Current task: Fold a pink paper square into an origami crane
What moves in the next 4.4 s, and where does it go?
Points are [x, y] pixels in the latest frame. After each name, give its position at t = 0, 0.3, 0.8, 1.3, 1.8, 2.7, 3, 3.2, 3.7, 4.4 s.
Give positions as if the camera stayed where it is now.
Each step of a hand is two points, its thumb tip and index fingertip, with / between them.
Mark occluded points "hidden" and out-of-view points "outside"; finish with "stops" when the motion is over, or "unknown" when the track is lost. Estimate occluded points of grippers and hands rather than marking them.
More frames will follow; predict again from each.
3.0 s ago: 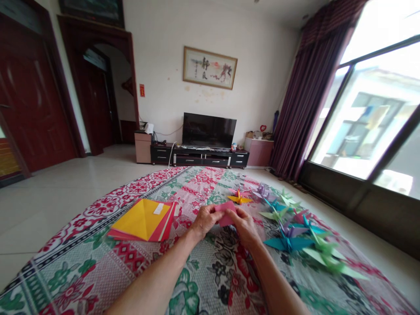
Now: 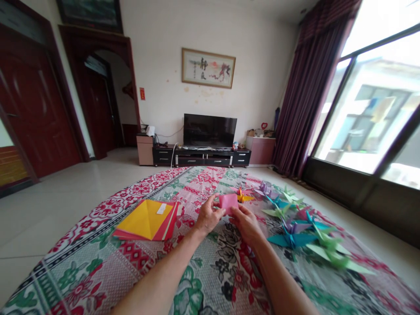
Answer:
pink origami paper: [229, 203] [228, 203] [229, 210] [230, 210] [230, 210] [230, 213] [229, 213] [230, 212] [229, 216] [227, 221]
left hand: [225, 209]/[221, 196] [224, 206]/[223, 204] [224, 206]/[223, 198] [224, 207]/[223, 196] [223, 207]/[225, 200] [223, 208]/[224, 200] [221, 207]/[223, 199] [223, 208]/[222, 198] [222, 212]/[226, 209] [223, 217]/[228, 215]

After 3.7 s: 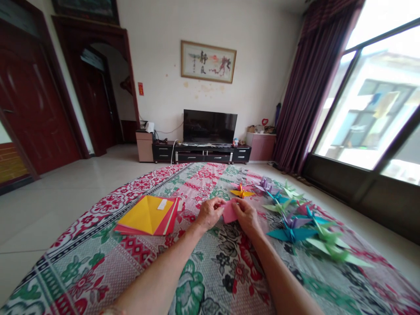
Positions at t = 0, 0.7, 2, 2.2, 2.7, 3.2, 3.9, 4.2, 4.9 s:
pink origami paper: [230, 212] [227, 216] [223, 214] [224, 215] [227, 214] [228, 213] [232, 202] stops
left hand: [223, 208]/[226, 204] [224, 212]/[228, 210] [212, 208]/[220, 210] [213, 209]/[219, 209] [214, 211]/[218, 210] [220, 211]/[222, 201] [227, 202]/[223, 194] [225, 200]/[223, 202] [224, 201]/[223, 204]
right hand: [233, 202]/[232, 200] [231, 207]/[233, 203] [227, 219]/[223, 215] [228, 219]/[223, 214] [228, 220]/[229, 207] [227, 219]/[231, 203] [243, 203]/[238, 203] stops

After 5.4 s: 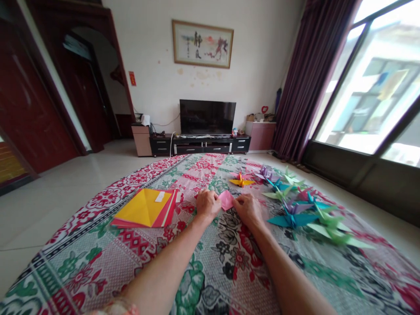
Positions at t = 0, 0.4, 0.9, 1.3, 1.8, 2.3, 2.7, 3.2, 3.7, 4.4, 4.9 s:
left hand: [216, 199]/[218, 202] [221, 198]/[225, 200] [219, 199]/[225, 200] [219, 199]/[225, 200] [224, 201]/[225, 200] [229, 206]/[225, 199] [227, 204]/[227, 196] [228, 205]/[224, 197] [227, 205]/[223, 197] [221, 203]/[219, 187] [210, 196]/[209, 184]
right hand: [235, 199]/[234, 203] [233, 201]/[229, 200] [223, 204]/[225, 203] [227, 203]/[225, 204] [225, 205]/[228, 199] [233, 200]/[232, 201] [229, 200]/[225, 199] [226, 194]/[227, 196] [229, 194]/[232, 189] [226, 205]/[227, 192] [225, 206]/[230, 192]

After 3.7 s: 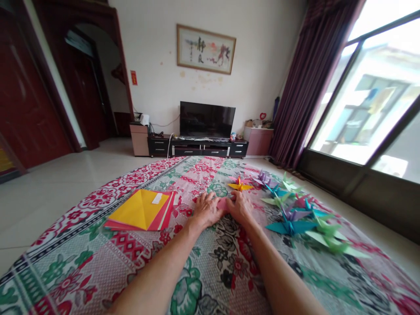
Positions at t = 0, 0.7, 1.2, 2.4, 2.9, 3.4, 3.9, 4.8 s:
pink origami paper: [222, 205] [224, 205] [223, 204] [225, 193] [222, 191] [221, 194] [218, 191] [215, 191]
left hand: [226, 210]/[222, 201] [220, 207]/[218, 191] [209, 199]/[208, 187] [224, 198]/[225, 204] [223, 196]/[224, 199] [216, 189]/[221, 193] [209, 187]/[216, 192] [207, 187]/[207, 194]
right hand: [228, 198]/[231, 193] [224, 209]/[226, 196] [224, 211]/[229, 197] [232, 193]/[232, 187] [229, 195]/[229, 189] [229, 200]/[226, 199] [229, 198]/[226, 196] [227, 197]/[223, 198]

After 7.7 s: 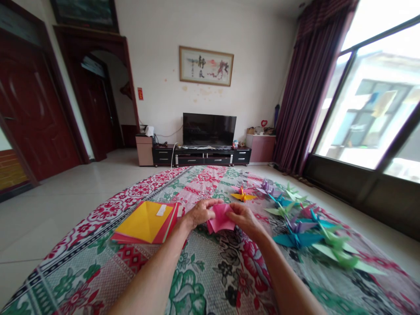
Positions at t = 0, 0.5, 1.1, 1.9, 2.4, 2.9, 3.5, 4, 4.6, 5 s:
pink origami paper: [221, 217] [222, 217] [226, 217] [222, 214] [220, 214] [221, 214] [223, 216] [222, 218] [223, 221] [219, 209]
left hand: [214, 217]/[224, 204] [219, 211]/[221, 209] [219, 207]/[222, 206] [219, 205]/[215, 211] [216, 204]/[211, 210] [214, 202]/[217, 205] [217, 199]/[218, 206] [218, 199]/[220, 204] [220, 201]/[221, 207] [206, 192]/[208, 201]
right hand: [226, 211]/[224, 212] [227, 208]/[228, 207] [228, 210]/[227, 211] [228, 207]/[227, 207] [225, 204]/[223, 210] [223, 205]/[222, 205] [222, 204]/[222, 206] [228, 202]/[221, 206] [223, 207]/[222, 210] [230, 200]/[223, 200]

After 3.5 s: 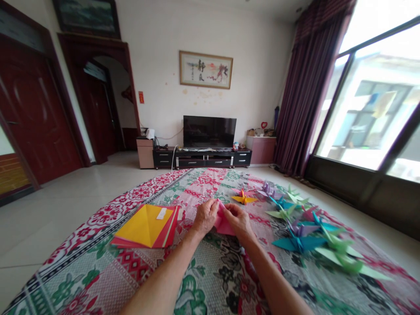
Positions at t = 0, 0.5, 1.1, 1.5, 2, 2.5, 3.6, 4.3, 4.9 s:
pink origami paper: [224, 220] [223, 221] [224, 225] [219, 212] [224, 207] [235, 214] [234, 220] stops
left hand: [218, 201]/[219, 209] [219, 202]/[221, 207] [221, 204]/[222, 210] [207, 195]/[209, 204] [212, 198]/[214, 199] [225, 212]/[227, 205] stops
right hand: [222, 207]/[222, 209] [228, 205]/[222, 209] [224, 210]/[223, 213] [230, 203]/[224, 202] [224, 206]/[227, 205] [237, 210]/[232, 206] [236, 212]/[240, 220] [235, 208]/[234, 215] [235, 205]/[236, 219]

